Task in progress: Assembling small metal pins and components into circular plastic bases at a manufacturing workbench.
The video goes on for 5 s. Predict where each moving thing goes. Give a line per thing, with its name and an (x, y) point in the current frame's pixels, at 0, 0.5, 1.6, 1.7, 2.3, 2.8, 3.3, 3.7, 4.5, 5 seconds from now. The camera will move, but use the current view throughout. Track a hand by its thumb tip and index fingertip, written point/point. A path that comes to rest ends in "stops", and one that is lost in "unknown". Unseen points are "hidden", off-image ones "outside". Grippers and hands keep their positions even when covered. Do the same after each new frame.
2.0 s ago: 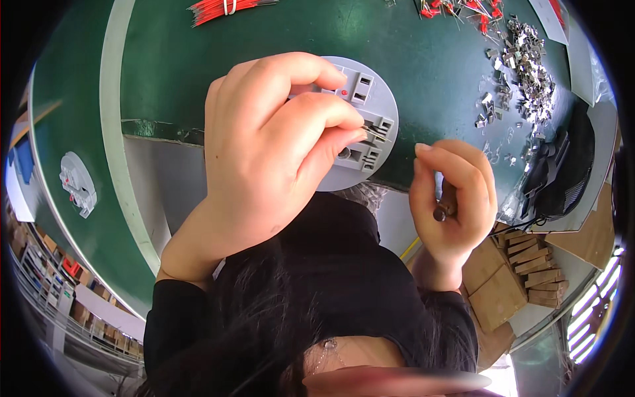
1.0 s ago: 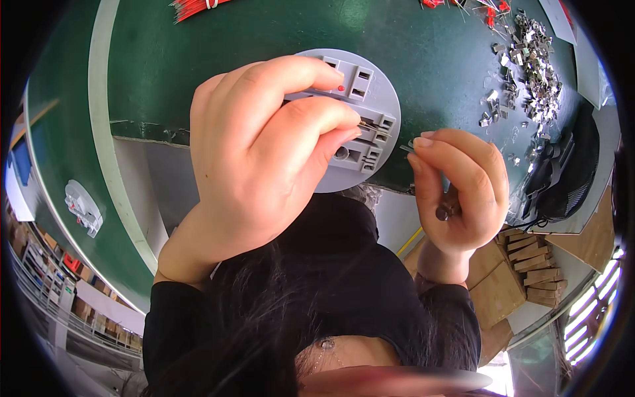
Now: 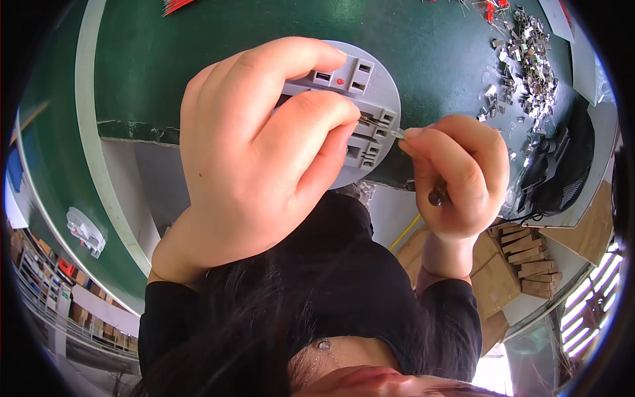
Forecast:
thin metal screwdriver tool: (439, 196) (437, 197) (403, 190) (415, 192) (477, 201) (414, 205) (431, 202) (434, 194) (412, 194) (403, 197)
small metal clip: (398, 134) (395, 133) (369, 132) (368, 131) (367, 129) hidden hidden hidden hidden hidden
small metal clip: hidden hidden hidden hidden hidden (379, 123) (392, 140) (397, 141) (380, 143) (372, 133)
small component with metal leads: (367, 118) (367, 124) (359, 129) (358, 133) (348, 132) (357, 129) stops
left hand: (318, 114)/(336, 103) (313, 121)/(330, 112) (312, 127)/(324, 123) (314, 123)/(326, 120) (303, 123)/(313, 129) (311, 124)/(318, 127) (313, 124)/(317, 126) (317, 122)/(319, 122) (314, 121)/(316, 125) (311, 127)/(315, 126)
right hand: (409, 149)/(411, 131) (413, 147)/(405, 127) (406, 157)/(383, 134) (409, 163)/(385, 141) (463, 140)/(457, 128) (381, 151)/(376, 129) (387, 152)/(400, 141) (386, 149)/(407, 148) (386, 142)/(396, 143) (397, 139)/(386, 136)

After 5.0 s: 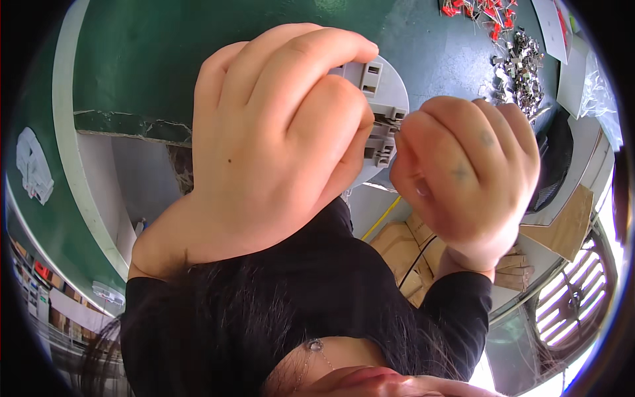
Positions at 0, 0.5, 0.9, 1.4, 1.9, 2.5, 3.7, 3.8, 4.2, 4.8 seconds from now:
round gray plastic base: (347, 121) (347, 121) (347, 121) (347, 121) (359, 95) hidden (49, 215) stops
thin metal screwdriver tool: (424, 189) (453, 189) (448, 175) (441, 154) (474, 130) (540, 140) (504, 152) (508, 160) (433, 155) (444, 162)
red LED with wire legs: hidden hidden hidden hidden hidden hidden hidden hidden (363, 71) (443, 57)
small component with metal leads: (381, 119) (382, 118) (383, 118) (389, 107) (403, 97) hidden hidden hidden hidden hidden
left hand: (325, 112)/(342, 109) (322, 111)/(338, 109) (327, 111)/(341, 111) (340, 102)/(356, 97) (336, 165)/(386, 92) unknown
right hand: (414, 132)/(414, 126) (410, 141)/(410, 127) (425, 151)/(410, 127) (562, 311)/(509, 268) (590, 311)/(534, 244) (606, 264)/(572, 245) (485, 113)/(499, 108) (482, 114)/(500, 106) (409, 114)/(424, 96) (418, 128)/(428, 95)

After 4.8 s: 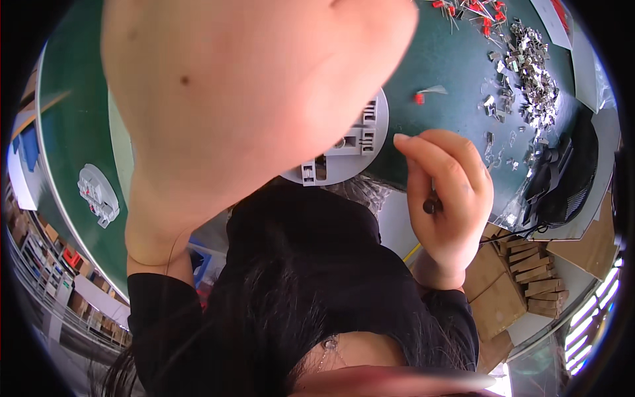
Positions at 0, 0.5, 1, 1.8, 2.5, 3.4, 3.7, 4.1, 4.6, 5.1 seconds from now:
thin metal screwdriver tool: (433, 204) (427, 206) (442, 195) (443, 153) (433, 169) (515, 170) (492, 188) (476, 172) (470, 166) (468, 157)
small metal clip: hidden hidden (390, 129) (383, 109) (375, 114) (384, 95) stops
small metal clip: hidden hidden hidden hidden hidden (492, 126) (455, 128) (439, 107) (438, 108) (420, 95)
small component with metal leads: (363, 102) (363, 108) (337, 104) (344, 111) (354, 112) (363, 96) (362, 96) (368, 99) (370, 96) (362, 104)
left hand: (348, 106)/(371, 90) (323, 122)/(336, 103) (292, 112)/(301, 99) (295, 118)/(305, 103) (302, 119)/(313, 103) (325, 95)/(339, 83) (322, 94)/(335, 84) (324, 94)/(332, 85) (329, 94)/(329, 85) (317, 103)/(322, 95)
right hand: (411, 171)/(403, 142) (403, 162)/(390, 130) (392, 141)/(383, 116) (407, 115)/(397, 94) (406, 126)/(384, 102) (504, 143)/(507, 129) (460, 140)/(469, 124) (424, 119)/(441, 105) (416, 118)/(429, 90) (411, 113)/(427, 84)

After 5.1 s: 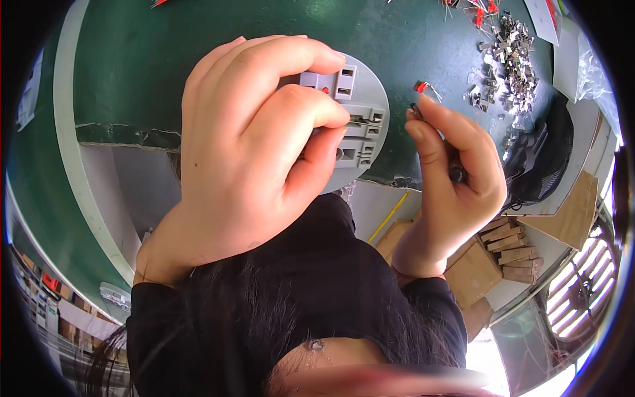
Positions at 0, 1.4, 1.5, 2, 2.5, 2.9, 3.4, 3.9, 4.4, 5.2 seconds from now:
round gray plastic base: (324, 121) (324, 121) (324, 121) (324, 121) (324, 121) (326, 104) (284, 75) (32, 209) hidden hidden
thin metal screwdriver tool: (457, 172) (386, 186) (412, 176) (521, 185) (413, 160) (429, 136) (469, 104) (512, 169) (496, 113) (392, 149)
small metal clip: (416, 110) hidden hidden (377, 112) (374, 123) (374, 123) hidden hidden hidden hidden
small component with metal leads: (357, 119) hidden hidden (364, 112) (361, 112) (370, 99) hidden hidden hidden hidden
left hand: (309, 118)/(318, 115) (313, 119)/(318, 116) (312, 120)/(317, 117) (313, 114)/(325, 114) (314, 148)/(335, 117) (301, 177)/(344, 107) (269, 141)/(264, 32) (49, 188)/(17, 194) (372, 93)/(421, 36) (215, 45)/(230, 14)
right hand: (403, 123)/(424, 100) (396, 138)/(394, 126) (398, 141)/(398, 130) (403, 138)/(393, 112) (562, 319)/(494, 270) (592, 293)/(520, 226) unknown

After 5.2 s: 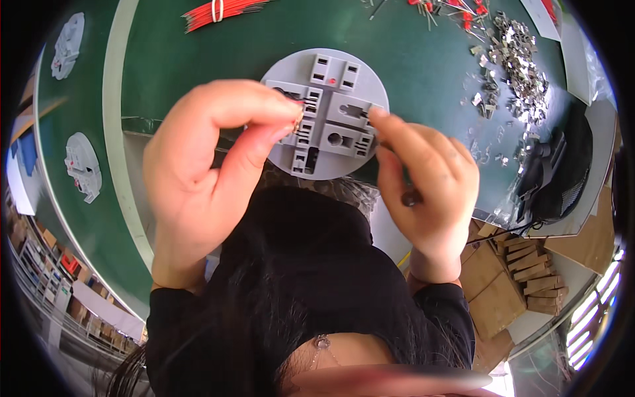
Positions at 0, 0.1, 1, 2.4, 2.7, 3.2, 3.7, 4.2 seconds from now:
thin metal screwdriver tool: (411, 198) (394, 199) (419, 186) (423, 193) (424, 196) (403, 190) (454, 186) (487, 183)
small metal clip: hidden hidden (382, 127) (386, 136) (385, 136) (372, 129) (367, 129) (362, 130)
small component with metal leads: (299, 118) (305, 131) (345, 98) (355, 122) (354, 124) (350, 127) (363, 127) (343, 130)
left hand: (282, 124)/(292, 105) (287, 130)/(293, 115) (315, 108)/(321, 86) (304, 123)/(325, 107) (302, 124)/(323, 109) (302, 127)/(318, 114) (316, 120)/(334, 114) (299, 126)/(317, 120)
right hand: (397, 142)/(388, 128) (382, 151)/(368, 132) (387, 137)/(387, 125) (400, 150)/(395, 133) (401, 152)/(393, 132) (391, 143)/(379, 128) (413, 162)/(394, 137) (476, 138)/(482, 117)

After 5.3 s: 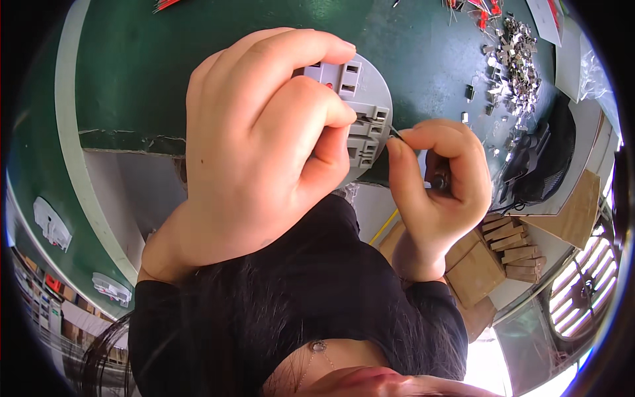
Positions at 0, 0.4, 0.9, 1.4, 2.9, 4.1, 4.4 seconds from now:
round gray plastic base: (52, 222) (52, 222) (52, 222) (52, 222) (52, 222) (85, 260) (37, 273)
thin metal screwdriver tool: (440, 181) (429, 174) (558, 150) (402, 176) (386, 149) (492, 181) hidden
small metal clip: (395, 133) (389, 129) (368, 122) (370, 110) (368, 124) hidden hidden
small component with metal leads: (363, 118) (364, 116) (361, 114) (363, 102) (359, 114) hidden hidden
left hand: (310, 115)/(327, 110) (310, 114)/(325, 109) (314, 118)/(326, 112) (320, 106)/(322, 99) (309, 139)/(324, 114) (86, 250)/(73, 261) (47, 261)/(37, 272)
right hand: (385, 139)/(407, 136) (381, 138)/(405, 142) (408, 134)/(397, 122) (397, 135)/(392, 117) (501, 355)/(458, 259) (557, 305)/(534, 271) (532, 181)/(521, 167)

